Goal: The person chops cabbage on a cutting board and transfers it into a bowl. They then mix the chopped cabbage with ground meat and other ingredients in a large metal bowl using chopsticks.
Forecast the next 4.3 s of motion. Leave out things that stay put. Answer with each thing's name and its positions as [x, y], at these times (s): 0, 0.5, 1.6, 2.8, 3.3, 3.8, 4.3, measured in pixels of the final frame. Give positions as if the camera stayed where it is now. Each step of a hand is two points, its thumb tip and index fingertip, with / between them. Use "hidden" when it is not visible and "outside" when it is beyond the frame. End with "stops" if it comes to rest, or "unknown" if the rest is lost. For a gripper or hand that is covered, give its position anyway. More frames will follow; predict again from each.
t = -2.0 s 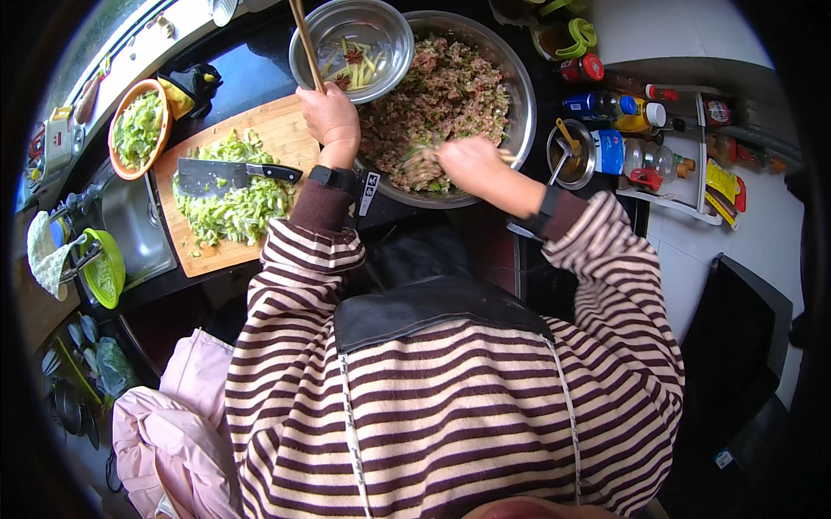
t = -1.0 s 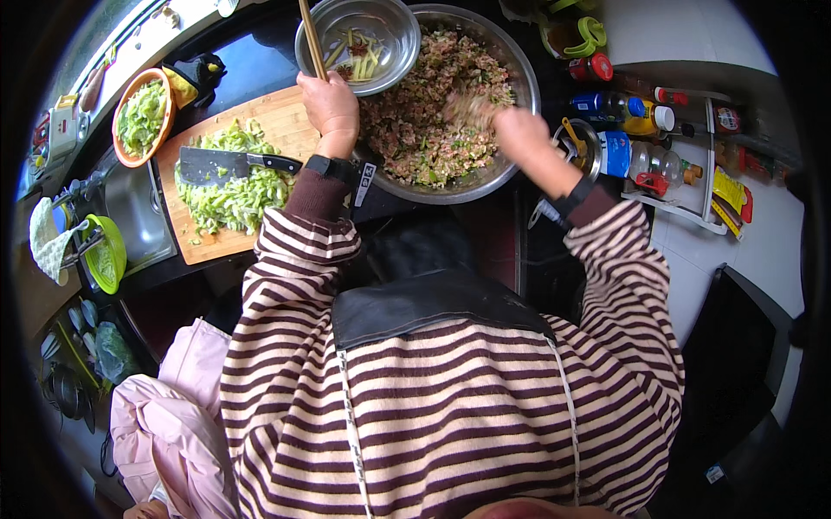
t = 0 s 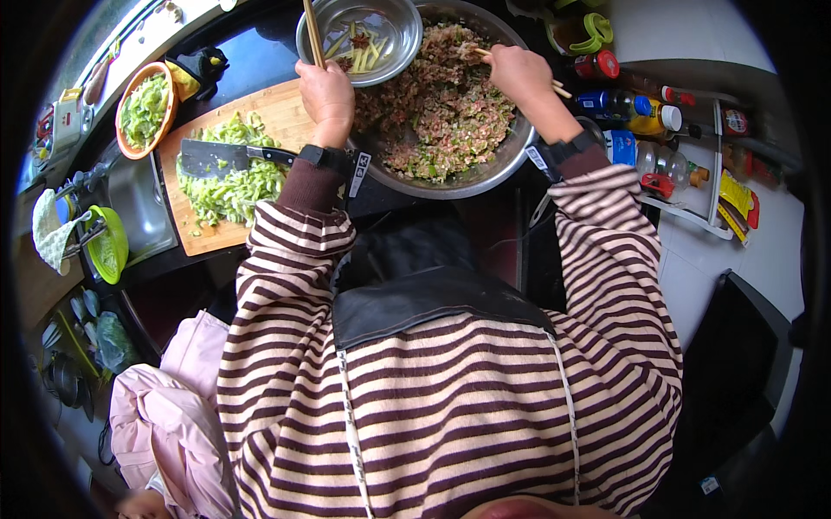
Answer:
small steel bowl with ginger and spices: [360, 36] [360, 34] [365, 37] [470, 36] stops
pair of wooden chopsticks: [314, 34] [313, 31] [319, 17] [459, 9] [463, 8] [461, 10] [425, 0]
pair of meat-coated wooden chopsticks: [491, 56] [450, 157] [456, 158] [493, 144] stops
left hand: [328, 59]/[307, 64] [327, 59]/[307, 64] [327, 56]/[310, 59] [427, 34]/[418, 3] [434, 29]/outside [436, 29]/outside [421, 26]/[409, 9]
right hand: [489, 59]/[497, 65] [453, 163]/[461, 165] [454, 167]/[469, 172] [494, 150]/[499, 156] stops

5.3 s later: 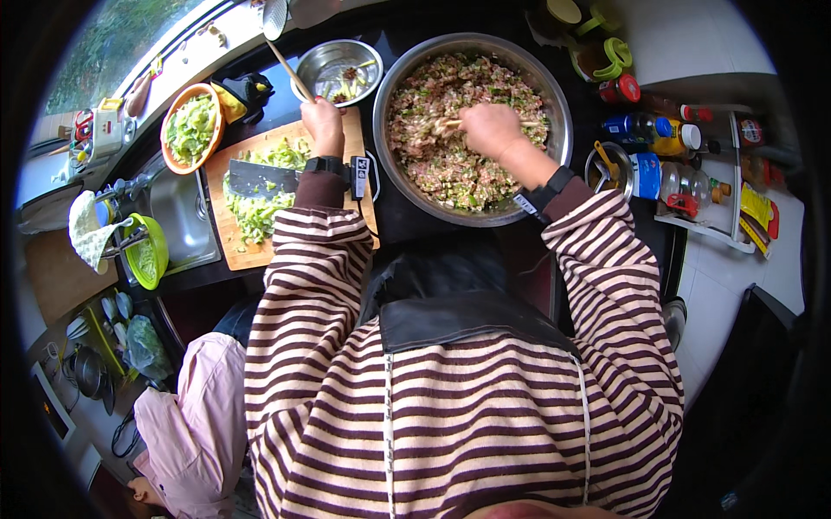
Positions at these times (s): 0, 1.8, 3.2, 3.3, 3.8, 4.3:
pair of wooden chopsticks: [292, 73] [387, 89] stops
pair of meat-coated wooden chopsticks: [456, 123] [533, 115] [498, 114] [515, 105] [510, 112] [479, 158]
left hand: [318, 96]/[321, 103] [385, 122]/[376, 110] stops
right hand: [474, 130]/[472, 132] [532, 127]/[531, 128] [503, 121]/[508, 124] [516, 106]/[524, 109] [524, 120]/[518, 116] [493, 162]/[495, 164]

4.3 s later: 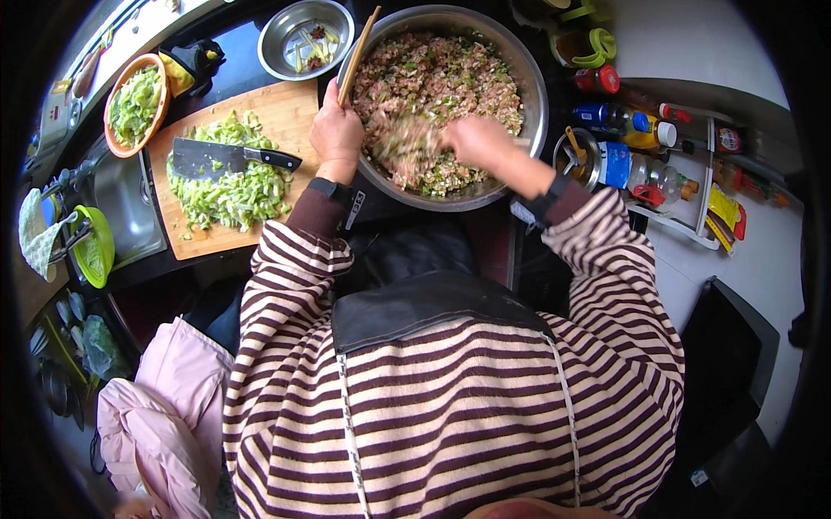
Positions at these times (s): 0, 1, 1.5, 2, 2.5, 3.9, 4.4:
pair of wooden chopsticks: [357, 58] [356, 57] [354, 58] [356, 56] [342, 55] stops
pair of meat-coated wooden chopsticks: [444, 135] [434, 147] [493, 148] [505, 95] [403, 82] [467, 151] [516, 101]
right hand: [458, 140]/[460, 142] [446, 148]/[451, 147] [500, 152]/[498, 154] [516, 108]/[508, 103] [408, 92]/[415, 92] [480, 158]/[476, 157] [518, 112]/[515, 110]

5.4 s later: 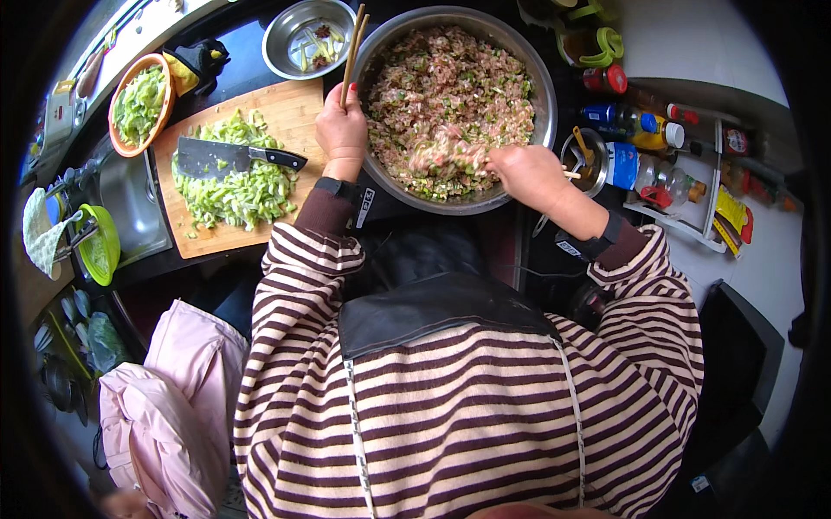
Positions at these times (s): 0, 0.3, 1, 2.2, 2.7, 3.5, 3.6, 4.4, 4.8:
pair of meat-coated wooden chopsticks: [491, 161] [470, 78] [514, 156] [514, 59] [452, 138] [477, 104] [491, 71] [476, 124] [510, 106]
right hand: [497, 173]/[494, 170] [481, 90]/[479, 90] [511, 162]/[513, 163] [525, 72]/[523, 68] [472, 150]/[470, 152] [495, 114]/[494, 116] [508, 81]/[507, 81] [476, 128]/[487, 147] [523, 123]/[524, 119]

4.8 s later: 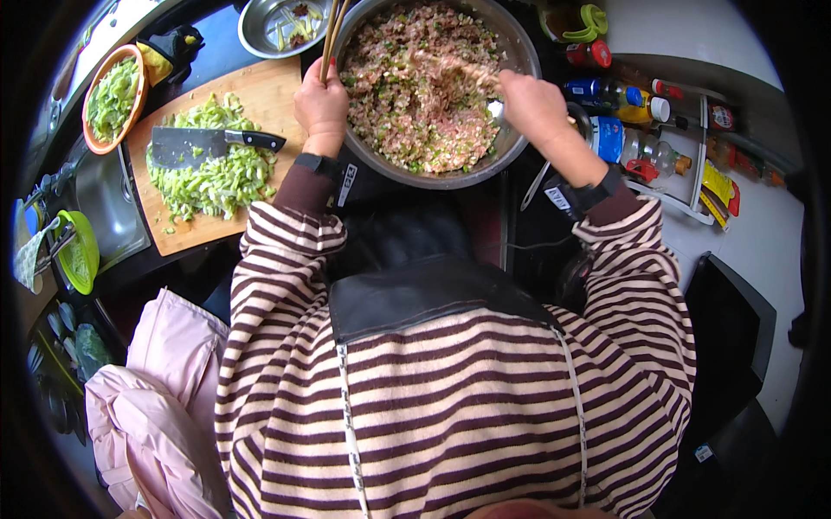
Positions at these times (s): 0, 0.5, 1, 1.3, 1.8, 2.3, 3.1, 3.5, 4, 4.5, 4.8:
pair of meat-coated wooden chopsticks: [495, 79] [516, 132] [466, 127] [514, 103] [455, 98] [484, 125] [488, 57] [497, 131] [490, 59] [427, 133] [491, 70]
right hand: [509, 95]/[510, 92] [521, 132]/[530, 143] [464, 123]/[465, 129] [524, 105]/[532, 107] [472, 104]/[466, 104] [498, 130]/[495, 129] [502, 67]/[499, 63] [509, 142]/[507, 139] [503, 80]/[501, 80] [447, 144]/[443, 141] [500, 87]/[498, 88]

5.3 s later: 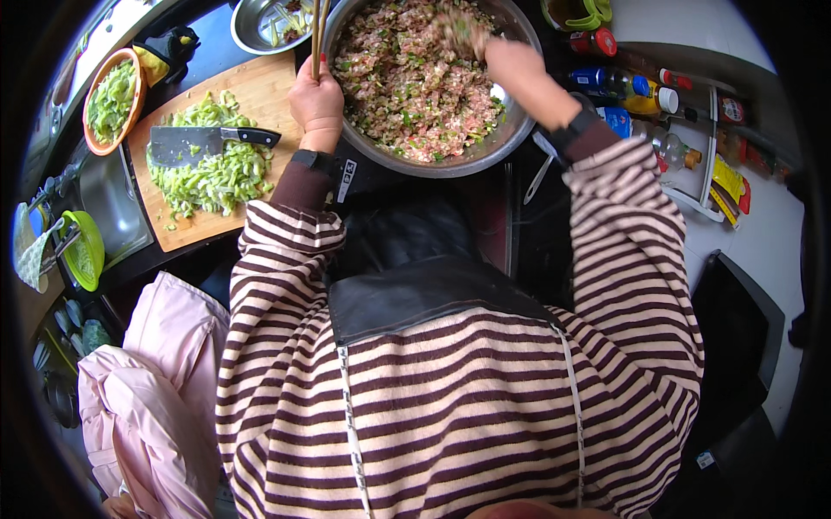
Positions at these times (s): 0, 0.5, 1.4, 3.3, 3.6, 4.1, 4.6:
small steel bowl with ginger and spices: [277, 21] [277, 21] [277, 21] [277, 21] [282, 15] [281, 18] [255, 45]
pair of wooden chopsticks: [318, 39] [324, 35] [328, 32] [277, 34] [243, 32] [221, 39] [190, 90]
pair of meat-coated wooden chopsticks: [484, 44] [434, 54] [495, 114] [490, 100] [494, 107] [500, 102] [460, 90]
left hand: [323, 59]/[320, 56] [325, 61]/[323, 55] [327, 63]/[324, 55] [299, 57]/[301, 59] [274, 45]/[281, 59] [264, 56]/[261, 56] [247, 88]/[239, 88]
right hand: [498, 65]/[497, 63] [453, 70]/[453, 71] [503, 126]/[504, 128] [481, 106]/[492, 114] [501, 118]/[505, 118] [510, 109]/[512, 109] [466, 100]/[464, 105]

